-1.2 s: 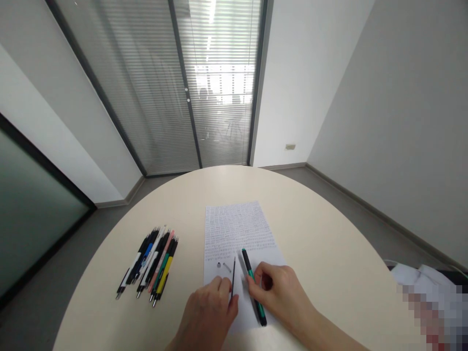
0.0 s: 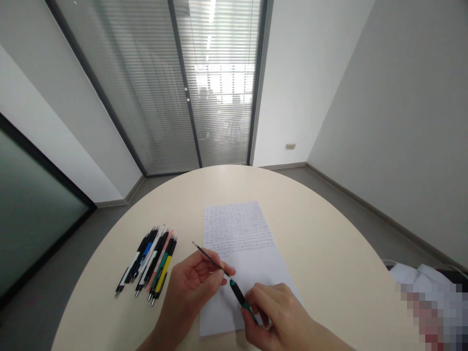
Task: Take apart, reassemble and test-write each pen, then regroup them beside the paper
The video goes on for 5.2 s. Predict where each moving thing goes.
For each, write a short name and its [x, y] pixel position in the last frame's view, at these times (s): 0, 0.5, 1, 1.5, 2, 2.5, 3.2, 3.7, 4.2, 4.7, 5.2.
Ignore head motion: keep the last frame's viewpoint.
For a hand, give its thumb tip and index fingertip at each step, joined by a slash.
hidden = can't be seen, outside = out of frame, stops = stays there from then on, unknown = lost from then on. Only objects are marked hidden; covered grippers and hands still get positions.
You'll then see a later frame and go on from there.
green pen with black grip: [244, 304] [246, 301] [248, 296] [253, 289] [249, 298] [249, 297] [249, 297] [249, 297] [249, 298] [250, 295] [252, 292]
thin black ink refill: [211, 259] [213, 262] [237, 269] [245, 260] [236, 266] [235, 267] [233, 269] hidden hidden hidden hidden
small metal pen spring: hidden hidden hidden hidden [228, 257] [231, 262] [229, 262] [234, 269] [236, 268] [237, 268] [239, 264]
left hand: [224, 272]/[220, 268] [224, 273]/[224, 270] [227, 275]/[233, 268] [224, 269]/[233, 269] [223, 251]/[223, 248] [228, 256]/[226, 253] [226, 256]/[224, 253] [233, 265]/[234, 255] [235, 269]/[231, 256] [234, 275]/[235, 253] [221, 264]/[226, 264]
right hand: [248, 309]/[251, 319] [249, 307]/[253, 317] [251, 303]/[257, 312] [255, 296]/[260, 307] [253, 305]/[260, 316] [254, 304]/[259, 315] [254, 306]/[258, 317] [254, 306]/[258, 317] [252, 304]/[256, 316] [253, 301]/[258, 312] [254, 299]/[259, 308]

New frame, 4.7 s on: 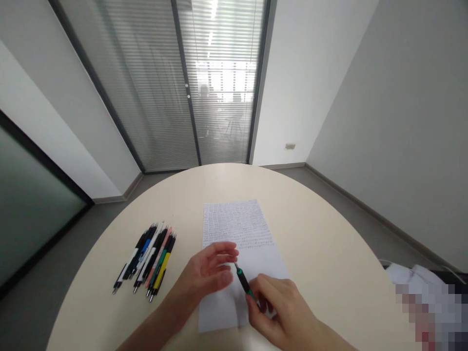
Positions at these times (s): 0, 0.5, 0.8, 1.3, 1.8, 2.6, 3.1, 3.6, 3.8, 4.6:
green pen with black grip: [249, 292] [252, 289] [250, 292] [248, 293] [250, 290] [251, 280] stops
silver pen tip cone: hidden [217, 262] [224, 253] [229, 263] [229, 263] [226, 259] [223, 257] [221, 255] [217, 251] [221, 256]
left hand: [234, 272]/[234, 250] [220, 261]/[225, 261] [224, 251]/[224, 246] [230, 258]/[230, 259] [235, 264]/[232, 264] [231, 262]/[230, 260] [230, 259]/[228, 257] [228, 255]/[225, 252] [225, 253]/[221, 249] [230, 258]/[229, 256]
right hand: [252, 298]/[257, 308] [253, 295]/[258, 305] [253, 298]/[258, 309] [253, 300]/[258, 311] [252, 295]/[257, 305] [252, 285]/[252, 288] stops

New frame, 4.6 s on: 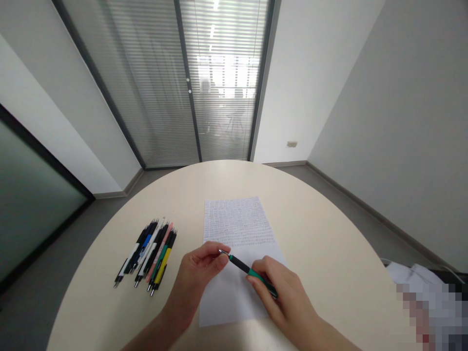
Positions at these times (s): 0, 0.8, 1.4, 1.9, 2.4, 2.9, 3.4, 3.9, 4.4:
green pen with black grip: [252, 273] [249, 272] [254, 277] [253, 275] [249, 259] [246, 258] [246, 257] [246, 253] [244, 249]
silver pen tip cone: [222, 252] [225, 253] [229, 259] [228, 258] [221, 252] [218, 250] [220, 253] [217, 251] [216, 249]
left hand: [231, 254]/[230, 252] [233, 258]/[235, 256] [240, 265]/[242, 261] [238, 262]/[240, 257] [228, 254]/[227, 247] [225, 252]/[222, 244] [227, 255]/[224, 247] [223, 251]/[220, 243] [223, 251]/[220, 244]
right hand: [253, 279]/[253, 282] [252, 271]/[251, 290] [250, 270]/[254, 289] [246, 274]/[246, 275] [254, 263]/[255, 267] [256, 256]/[257, 272] [260, 247]/[260, 273] [255, 257]/[255, 259] [258, 243]/[260, 255]

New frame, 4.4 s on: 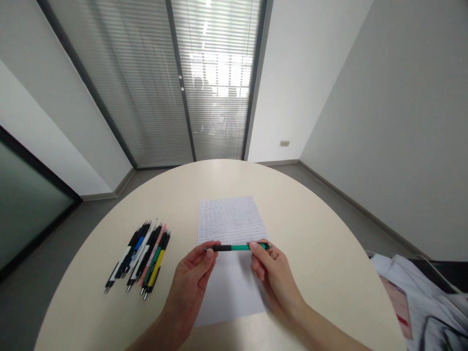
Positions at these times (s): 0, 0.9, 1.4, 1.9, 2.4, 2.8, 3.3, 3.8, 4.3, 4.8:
green pen with black grip: [238, 248] [258, 240] [259, 239] [258, 238] [248, 241] [244, 238] [243, 239] [244, 239] [249, 251] [231, 244]
silver pen tip cone: [210, 249] [236, 250] [238, 253] [234, 251] hidden hidden hidden hidden hidden [201, 254]
left hand: [217, 251]/[215, 244] [233, 312]/[245, 310] [232, 311]/[247, 306] [232, 312]/[245, 307] [237, 318]/[250, 306] [238, 319]/[252, 306] [240, 318]/[254, 308] [239, 321]/[255, 310] [225, 265]/[219, 265] [213, 253]/[210, 243]
right hand: [252, 241]/[254, 253] [281, 219]/[281, 233] [280, 217]/[281, 232] [260, 211]/[247, 222] [224, 237]/[226, 240] [223, 237]/[233, 246] [224, 238]/[233, 248] [224, 236]/[235, 246] [221, 252]/[229, 259] [257, 230]/[232, 234]

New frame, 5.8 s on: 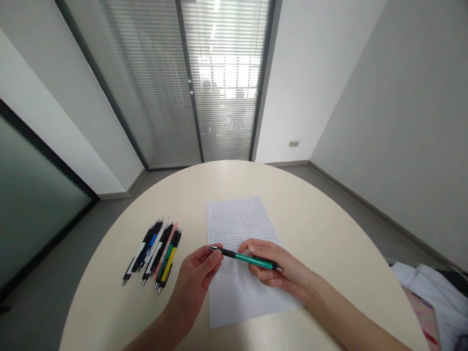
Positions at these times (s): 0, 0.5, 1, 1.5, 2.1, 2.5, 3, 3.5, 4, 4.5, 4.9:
green pen with black grip: [246, 258] [290, 217] [287, 223] stops
silver pen tip cone: [214, 249] [280, 199] [276, 206] stops
yellow pen with black grip: [170, 261] [170, 261] [170, 261] [178, 243] [187, 258] [227, 246] [243, 239] [249, 247] [250, 245] [257, 248] [257, 251]
silver pen tip cone: hidden hidden hidden hidden [187, 220] [194, 236] [215, 243] [222, 251] [221, 251] [227, 255] [227, 257]
left hand: [222, 252]/[221, 245] [226, 254]/[230, 248] [233, 264]/[235, 263] [181, 238]/[176, 239] [189, 232]/[185, 237] [210, 239]/[209, 240] [222, 245]/[219, 238] [231, 253]/[229, 249] [230, 252]/[228, 246] [235, 258]/[232, 251] [232, 258]/[230, 259]
right hand: [249, 245]/[241, 255] [290, 217]/[290, 219] [282, 218]/[284, 217] [254, 243]/[252, 248] [251, 246]/[250, 253] [243, 260]/[238, 238] [256, 237]/[251, 236] [251, 241]/[245, 244] [253, 241]/[247, 244] [249, 246]/[242, 250] [249, 248]/[242, 253]

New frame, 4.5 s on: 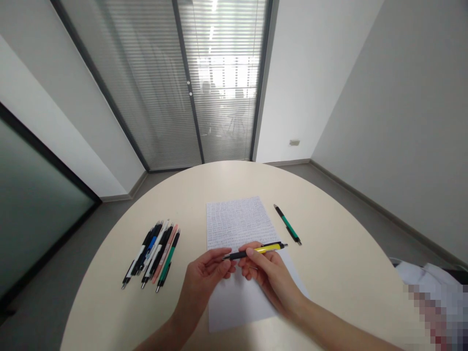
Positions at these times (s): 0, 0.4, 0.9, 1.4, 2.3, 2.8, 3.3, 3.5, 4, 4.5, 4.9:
silver pen tip cone: [226, 257] [225, 259] [226, 261] [227, 259] [227, 253] [226, 253] [226, 254] [226, 251] [217, 249] hidden hidden
left hand: [234, 261]/[231, 253] [231, 261]/[229, 261] [224, 262]/[229, 272] [222, 258]/[227, 268] [224, 256]/[222, 245] [223, 256]/[222, 249] [222, 252]/[224, 263] [222, 252]/[223, 254] [214, 249]/[215, 251] [219, 260]/[225, 259] [220, 259]/[225, 254]
right hand: [247, 248]/[240, 253] [247, 250]/[241, 255] [247, 254]/[240, 259] [247, 250]/[240, 253] [248, 247]/[241, 248] [246, 251]/[244, 249] [246, 249]/[245, 247] [250, 246]/[250, 246] [254, 243]/[256, 240] stops

